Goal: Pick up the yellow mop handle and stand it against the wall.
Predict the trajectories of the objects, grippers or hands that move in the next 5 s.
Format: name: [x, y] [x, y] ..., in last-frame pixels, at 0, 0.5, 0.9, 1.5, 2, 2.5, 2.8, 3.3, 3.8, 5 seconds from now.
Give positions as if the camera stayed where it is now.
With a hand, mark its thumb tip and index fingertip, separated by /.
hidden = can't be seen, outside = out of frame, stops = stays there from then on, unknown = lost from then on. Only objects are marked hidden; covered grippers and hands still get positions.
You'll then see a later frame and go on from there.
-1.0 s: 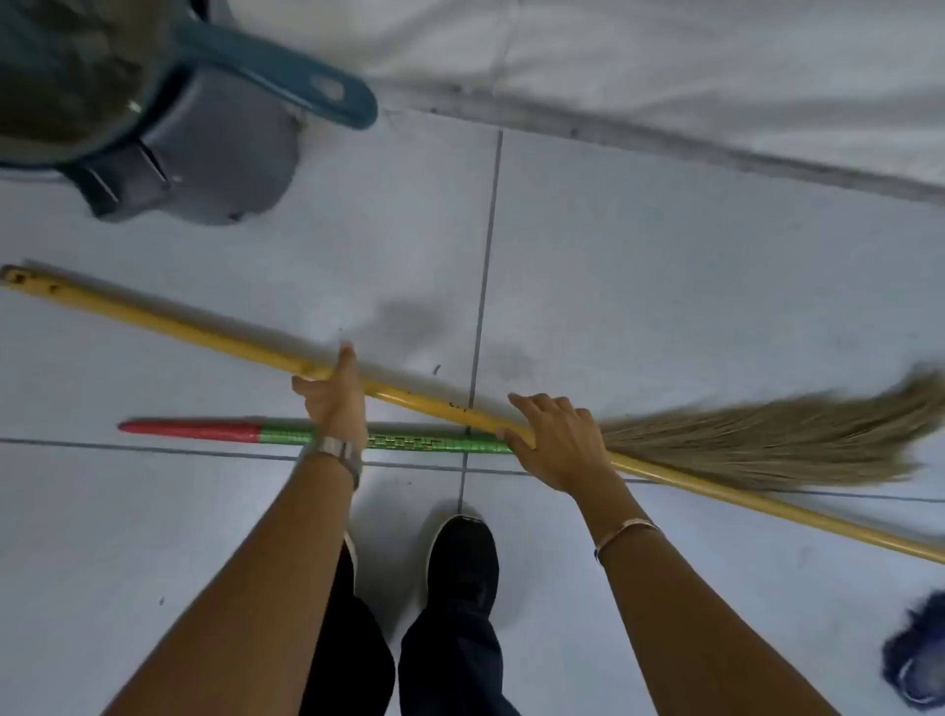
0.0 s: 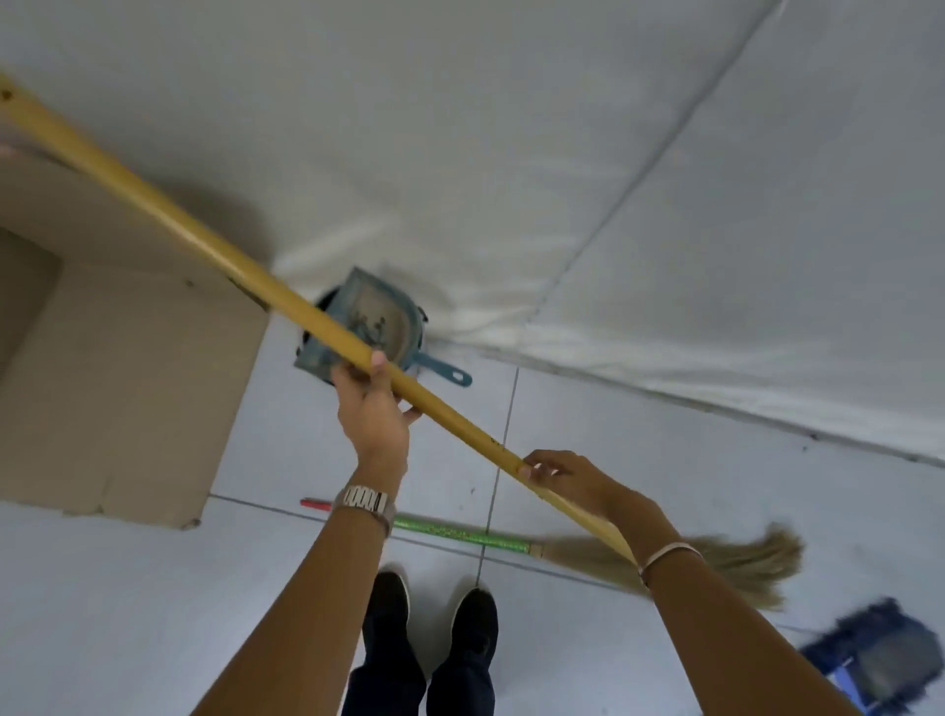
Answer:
yellow-handled mop with blue head: [517, 468] hidden hidden hidden hidden hidden hidden hidden hidden [208, 330]

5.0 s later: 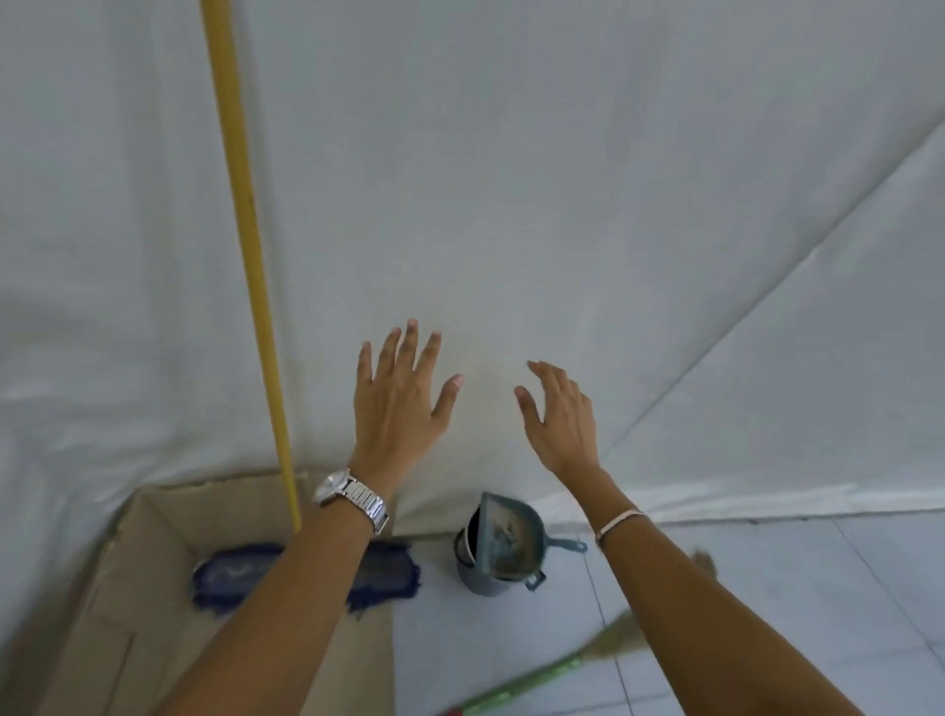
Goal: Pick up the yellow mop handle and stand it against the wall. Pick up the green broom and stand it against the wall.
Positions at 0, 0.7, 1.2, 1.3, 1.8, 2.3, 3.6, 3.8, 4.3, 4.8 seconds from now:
grass broom with green and red handle: [579, 658] [579, 658] [579, 658] [579, 658] [587, 651] [553, 600] [333, 564] [262, 554] [90, 523] outside
left hand: [456, 373]/[432, 333] [562, 568]/[523, 563] [481, 677]/[453, 713] [470, 693]/outside [469, 681]/[459, 690] [489, 564]/[484, 568] [269, 273]/[216, 216] [174, 312]/[136, 266] outside outside
right hand: [521, 390]/[531, 366] [620, 568]/[611, 556] [534, 674]/[527, 657] [530, 687]/[523, 671] [532, 676]/[533, 667] [542, 610]/[544, 599] [282, 475]/[298, 454] [221, 478]/[236, 458] [67, 473]/[80, 458] outside

